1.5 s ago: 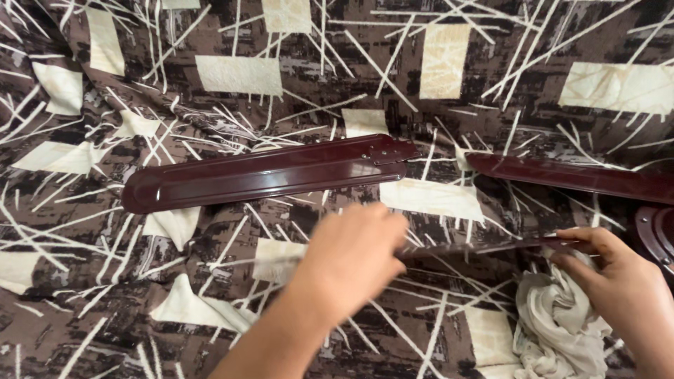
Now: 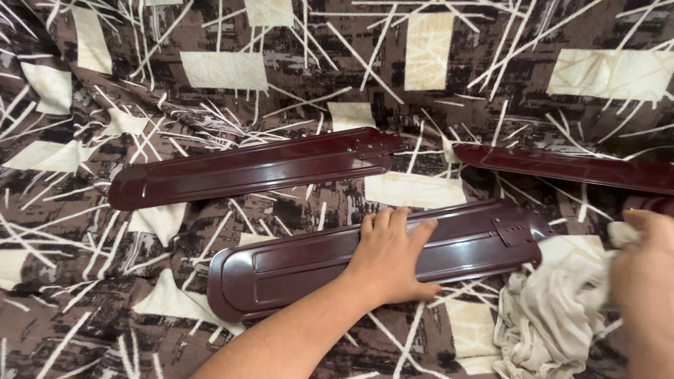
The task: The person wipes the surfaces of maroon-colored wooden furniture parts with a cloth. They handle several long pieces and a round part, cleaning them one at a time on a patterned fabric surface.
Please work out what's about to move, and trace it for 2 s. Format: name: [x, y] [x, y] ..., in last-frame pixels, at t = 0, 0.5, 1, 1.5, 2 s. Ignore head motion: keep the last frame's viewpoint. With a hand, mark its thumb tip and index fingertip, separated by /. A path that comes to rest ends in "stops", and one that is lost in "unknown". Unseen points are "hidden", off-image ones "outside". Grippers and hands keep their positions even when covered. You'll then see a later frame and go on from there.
long maroon fan blade: [374, 260] [368, 271] [339, 286] [337, 287] [309, 282]
off-white wiping cloth: [556, 307] [543, 324] [531, 316] [547, 315] [546, 310]
left hand: [436, 294]/[429, 220] [433, 315]/[423, 238] [440, 321]/[434, 218] [424, 317]/[431, 228] [387, 313]/[398, 230]
right hand: [625, 250]/[622, 227] [536, 261]/[537, 249] [471, 263]/[461, 258] [456, 261]/[449, 254] [459, 249]/[451, 232]

